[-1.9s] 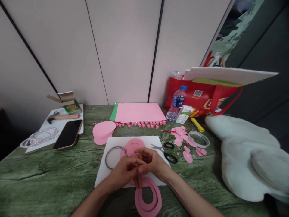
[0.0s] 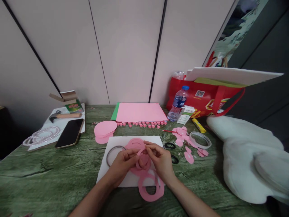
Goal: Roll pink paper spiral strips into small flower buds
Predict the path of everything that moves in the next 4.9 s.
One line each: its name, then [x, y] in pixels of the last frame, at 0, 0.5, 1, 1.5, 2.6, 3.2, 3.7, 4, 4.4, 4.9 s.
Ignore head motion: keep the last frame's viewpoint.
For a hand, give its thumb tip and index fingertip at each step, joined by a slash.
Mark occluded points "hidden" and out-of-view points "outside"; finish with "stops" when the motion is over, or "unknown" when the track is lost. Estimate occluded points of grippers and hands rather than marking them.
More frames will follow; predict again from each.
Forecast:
right hand: [147, 149]/[144, 147] [148, 147]/[148, 141] [147, 148]/[149, 148] [147, 149]/[147, 147] [147, 149]/[148, 147] [147, 149]/[146, 147] stops

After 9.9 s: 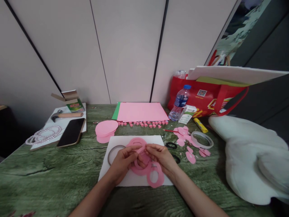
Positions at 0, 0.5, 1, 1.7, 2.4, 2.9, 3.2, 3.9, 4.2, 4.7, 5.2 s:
pink paper spiral strip: [149, 166] [149, 166] [149, 165] [141, 159] stops

